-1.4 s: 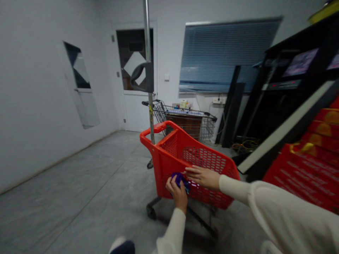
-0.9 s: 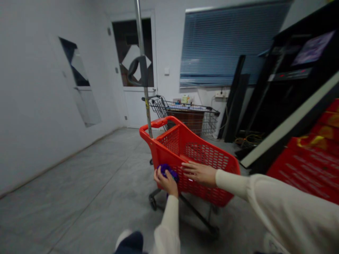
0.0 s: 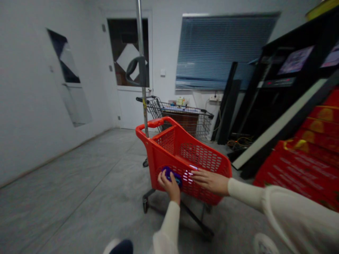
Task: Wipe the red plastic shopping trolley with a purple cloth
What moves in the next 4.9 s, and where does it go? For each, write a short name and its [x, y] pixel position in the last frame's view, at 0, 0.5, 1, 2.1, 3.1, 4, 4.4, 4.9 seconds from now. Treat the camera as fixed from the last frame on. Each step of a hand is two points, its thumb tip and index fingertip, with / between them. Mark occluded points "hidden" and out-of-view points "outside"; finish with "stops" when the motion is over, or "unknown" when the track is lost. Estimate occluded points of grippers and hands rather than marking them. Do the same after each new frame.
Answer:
red plastic shopping trolley: [183, 162] [184, 161] [182, 159] [183, 156] [184, 155] [190, 171] [190, 173] [190, 175]
purple cloth: [171, 176] [186, 181] [195, 189] [182, 179] [171, 167] [145, 173] [143, 160] [158, 167]
left hand: [170, 174]/[166, 170] [186, 181]/[181, 176] [194, 189]/[192, 183] [185, 181]/[181, 174] [179, 161]/[180, 155] [161, 163]/[159, 158] [154, 150]/[154, 145] [173, 163]/[169, 159]
right hand: [202, 185]/[192, 184] [201, 185]/[191, 181] [199, 182]/[188, 174] [208, 188]/[197, 167] [203, 176]/[200, 172] [178, 178]/[178, 164] [178, 179]/[177, 167] [179, 182]/[178, 168]

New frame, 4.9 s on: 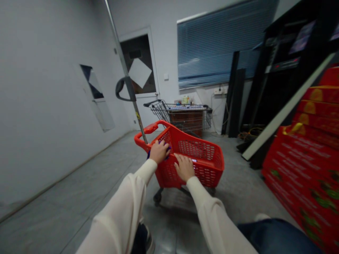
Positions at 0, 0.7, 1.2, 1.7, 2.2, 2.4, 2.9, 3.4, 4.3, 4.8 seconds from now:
red plastic shopping trolley: [183, 158] [182, 158] [183, 155] [182, 155] [182, 155] [182, 153] [180, 155] [180, 154] [178, 157] [176, 155]
purple cloth: [159, 152] [147, 153] [157, 158] [157, 160] [150, 159] [159, 162] [157, 161] [154, 161] [168, 164] [170, 166]
left hand: [169, 149]/[167, 147] [165, 145]/[163, 145] [174, 147]/[171, 147] [174, 148]/[171, 148] [168, 145]/[166, 146] [178, 149]/[175, 149] [175, 149]/[174, 149] [170, 147]/[169, 147] [186, 154]/[184, 154] [189, 156]/[186, 156]
right hand: [175, 163]/[174, 154] [176, 164]/[175, 154] [179, 157]/[178, 154] [181, 156]/[184, 160] [182, 156]/[186, 155] [187, 159]/[188, 153] [188, 160]/[188, 155] [194, 162]/[194, 159] [199, 164]/[200, 164] [199, 167]/[199, 167]

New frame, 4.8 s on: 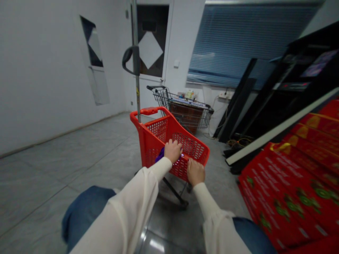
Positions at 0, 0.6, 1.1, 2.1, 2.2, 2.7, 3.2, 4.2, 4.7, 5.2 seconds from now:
red plastic shopping trolley: [169, 145] [169, 145] [168, 143] [170, 143] [170, 143] [171, 143] [173, 142] stops
purple cloth: [162, 154] [162, 155] [161, 154] [162, 154] [157, 157] [166, 154] [164, 158] [151, 162] [146, 158] [143, 160]
left hand: [182, 149]/[179, 148] [182, 150]/[179, 149] [174, 148]/[171, 147] [175, 146]/[172, 145] [177, 148]/[174, 148] [175, 149]/[173, 147] [175, 153]/[172, 150] [174, 159]/[171, 157] [167, 151]/[165, 149] [165, 152]/[164, 152]
right hand: [190, 161]/[189, 161] [187, 161]/[187, 163] [182, 164]/[180, 166] [185, 165]/[183, 167] [186, 165]/[184, 166] [178, 165]/[177, 168] [180, 164]/[179, 165] [177, 164]/[179, 163] [177, 162]/[178, 164] [179, 162]/[179, 165]

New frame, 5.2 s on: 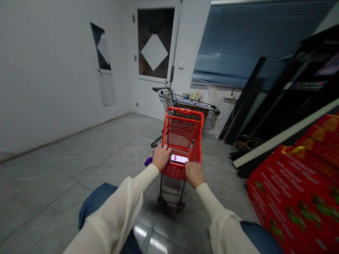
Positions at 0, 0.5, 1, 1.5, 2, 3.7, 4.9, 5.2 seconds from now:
red plastic shopping trolley: [182, 144] [183, 144] [189, 144] [190, 145] [189, 143] hidden [198, 149] [201, 151]
purple cloth: [150, 161] [149, 162] [155, 159] [153, 162] [155, 161] [167, 160] [160, 159] [164, 158]
right hand: [186, 164]/[186, 167] [180, 163]/[181, 167] [187, 164]/[187, 167] [185, 163]/[185, 166] [187, 168]/[184, 160] unknown

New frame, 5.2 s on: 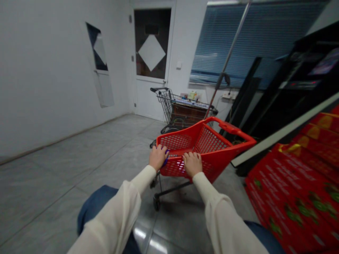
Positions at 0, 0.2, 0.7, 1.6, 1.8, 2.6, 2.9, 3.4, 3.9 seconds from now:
red plastic shopping trolley: [200, 150] [202, 151] [205, 152] [204, 153] [202, 153] [197, 157] stops
purple cloth: [163, 158] [160, 160] [161, 158] [162, 156] [162, 157] [165, 152] [172, 153] [175, 154] [173, 151]
left hand: [169, 152]/[166, 150] [173, 150]/[169, 149] [173, 149]/[169, 148] [168, 148]/[165, 147] [174, 147]/[171, 146] [170, 144]/[167, 142] [180, 147]/[177, 145] [183, 147]/[180, 145] [176, 145]/[174, 143]
right hand: [183, 155]/[184, 156] [183, 156]/[183, 157] [187, 155]/[187, 157] [195, 153]/[195, 155] [192, 153]/[193, 155] [194, 153]/[195, 155] [196, 154]/[196, 156] [195, 153]/[196, 156] [200, 153]/[201, 155]

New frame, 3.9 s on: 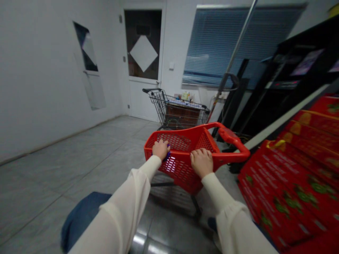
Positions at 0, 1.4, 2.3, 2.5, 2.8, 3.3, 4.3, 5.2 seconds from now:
red plastic shopping trolley: [188, 157] [180, 154] [179, 154] [179, 153] [177, 153] [174, 151] [173, 148] [174, 147]
purple cloth: [166, 152] [168, 153] [172, 152] [173, 152] [179, 152] [180, 150] [180, 148] [177, 149]
left hand: [169, 146]/[166, 144] [174, 144]/[171, 142] [176, 143]/[173, 141] [178, 143]/[176, 142] [184, 144]/[181, 144] [185, 142]/[182, 141] [187, 140]/[184, 139] [186, 139]/[183, 138]
right hand: [192, 153]/[193, 155] [193, 149]/[193, 152] [194, 150]/[195, 146] [196, 150]/[197, 148] [199, 149]/[199, 146] [199, 148]/[198, 145] [195, 147]/[194, 143] [191, 147]/[191, 136]

